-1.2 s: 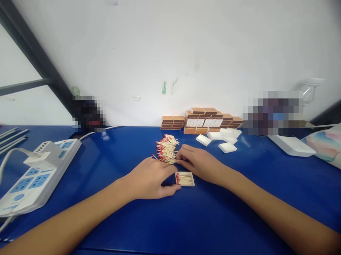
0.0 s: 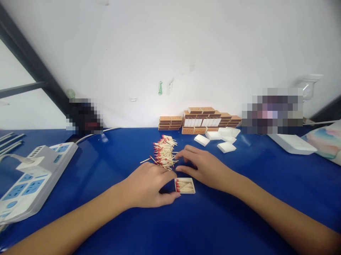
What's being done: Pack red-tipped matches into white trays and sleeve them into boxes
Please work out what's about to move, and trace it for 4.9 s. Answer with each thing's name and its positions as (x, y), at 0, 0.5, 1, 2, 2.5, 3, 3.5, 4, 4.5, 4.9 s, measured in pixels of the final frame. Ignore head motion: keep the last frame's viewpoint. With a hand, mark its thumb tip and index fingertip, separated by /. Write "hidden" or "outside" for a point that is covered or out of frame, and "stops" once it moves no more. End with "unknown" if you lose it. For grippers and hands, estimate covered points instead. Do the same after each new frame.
white tray of matches: (185, 186) (184, 185) (184, 184) (177, 170) (179, 173) (179, 173) (179, 173) stops
small bunch of red-tipped matches: hidden hidden (172, 163) (183, 156) (178, 170) stops
left hand: (177, 193)/(174, 182) (177, 193)/(172, 182) (176, 192)/(174, 182) (172, 177)/(165, 172) (173, 179)/(165, 174) (173, 180)/(167, 173) (173, 180)/(167, 173) (174, 182)/(168, 174) stops
right hand: (179, 167)/(178, 162) (172, 164)/(174, 163) (174, 163)/(176, 163) (190, 157)/(192, 159) (185, 170)/(185, 174) (188, 166)/(189, 167) (191, 172)/(193, 172) (189, 171)/(192, 175) (186, 172)/(190, 176) (187, 172)/(189, 174)

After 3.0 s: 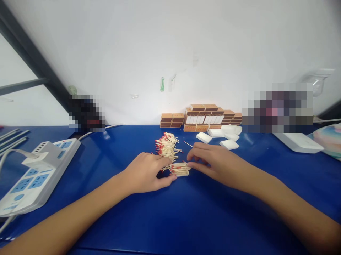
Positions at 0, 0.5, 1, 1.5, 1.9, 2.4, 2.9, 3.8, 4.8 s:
right hand: (189, 163)/(190, 164) (192, 169)/(195, 169) (191, 168)/(194, 172) (187, 168)/(191, 173) (188, 168)/(190, 171) (189, 168)/(192, 172) (188, 167)/(194, 169) (188, 172)/(190, 178) (183, 178)/(191, 185)

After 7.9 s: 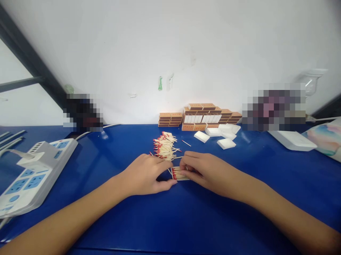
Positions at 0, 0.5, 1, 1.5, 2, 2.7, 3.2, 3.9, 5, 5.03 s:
red-tipped match: (186, 142) (186, 142) (186, 142) (186, 142) (186, 142) (187, 144) (181, 167) hidden hidden hidden
red-tipped match: (179, 157) (179, 157) (179, 157) (179, 157) (179, 157) (179, 157) (179, 157) (180, 155) (186, 162) (186, 163)
left hand: (174, 180)/(167, 174) (174, 179)/(168, 173) (175, 178)/(171, 168) stops
right hand: (183, 171)/(187, 176) (188, 170)/(191, 176) (187, 168)/(184, 173) (190, 162)/(188, 167) (189, 161)/(192, 165) (190, 142)/(192, 145) (186, 166)/(188, 171) (186, 154)/(188, 157) (190, 162)/(181, 165) (190, 162)/(183, 166)

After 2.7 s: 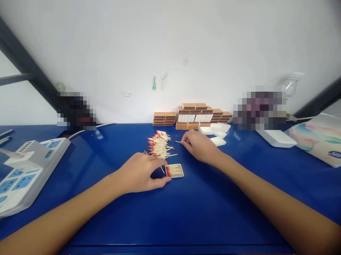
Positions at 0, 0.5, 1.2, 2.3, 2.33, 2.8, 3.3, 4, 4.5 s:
white tray of matches: (174, 171) (173, 169) (173, 170) (173, 169) (173, 169) (173, 169) (174, 159) (174, 167) (174, 168)
red-tipped match: (180, 142) (172, 164) hidden hidden hidden hidden hidden hidden hidden
red-tipped match: (172, 155) (172, 155) (172, 153) (177, 160) (178, 160) (177, 150) (172, 149) hidden hidden
left hand: (168, 178)/(165, 170) (167, 176)/(164, 168) (167, 176)/(164, 168) (167, 175)/(164, 168) (167, 176)/(164, 168) (167, 176)/(164, 168) (168, 168)/(166, 158) (169, 175)/(167, 165) (169, 174)/(167, 165)
right hand: (183, 141)/(184, 144) (178, 163)/(180, 168) (179, 152)/(181, 155) (181, 160)/(174, 163) (181, 159)/(175, 164) (179, 152)/(177, 156) (171, 150)/(174, 153) (177, 146)/(179, 147) (175, 146)/(176, 149)

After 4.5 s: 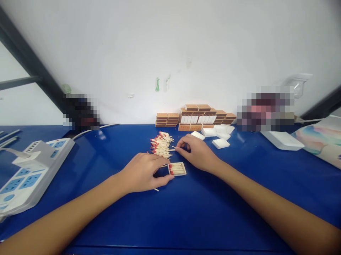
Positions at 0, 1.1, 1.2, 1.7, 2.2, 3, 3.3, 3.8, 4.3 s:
white tray of matches: (177, 169) (173, 155) (174, 155) (173, 152) (166, 144) (173, 153) (175, 159) (175, 166) (176, 168)
red-tipped match: (156, 189) (156, 189) (156, 189) (156, 189) (156, 189) (171, 150) (172, 156) hidden hidden
left hand: (171, 176)/(170, 166) (169, 162)/(168, 150) (170, 162)/(168, 150) (167, 159)/(165, 149) (163, 151)/(160, 143) (168, 161)/(166, 148) (171, 166)/(170, 155) (172, 172)/(170, 165) (172, 175)/(170, 166)
right hand: (177, 148)/(178, 150) (174, 152)/(176, 155) (174, 152)/(175, 155) (181, 142)/(181, 145) (165, 176)/(168, 178) (179, 152)/(180, 155) (180, 158)/(179, 160) (177, 168)/(181, 173) (183, 157)/(182, 160)

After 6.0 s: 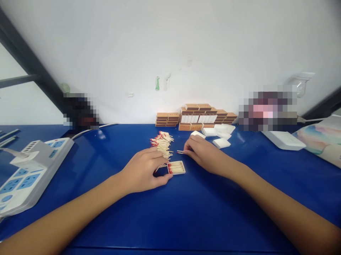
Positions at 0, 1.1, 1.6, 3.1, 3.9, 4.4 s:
white tray of matches: (176, 168) (174, 161) (176, 164) (177, 167) (176, 169) (182, 187)
pair of red-tipped matches: (181, 152) (179, 150) (174, 161) hidden hidden hidden
left hand: (172, 173)/(169, 167) (170, 167)/(169, 159) (171, 168)/(171, 161) (172, 171)/(167, 169) (172, 176)/(167, 172) (176, 196)/(175, 185)
right hand: (185, 150)/(188, 153) (183, 147)/(180, 149) (175, 160)/(177, 164) (175, 167)/(178, 171) (179, 160)/(181, 162) (176, 153)/(176, 155)

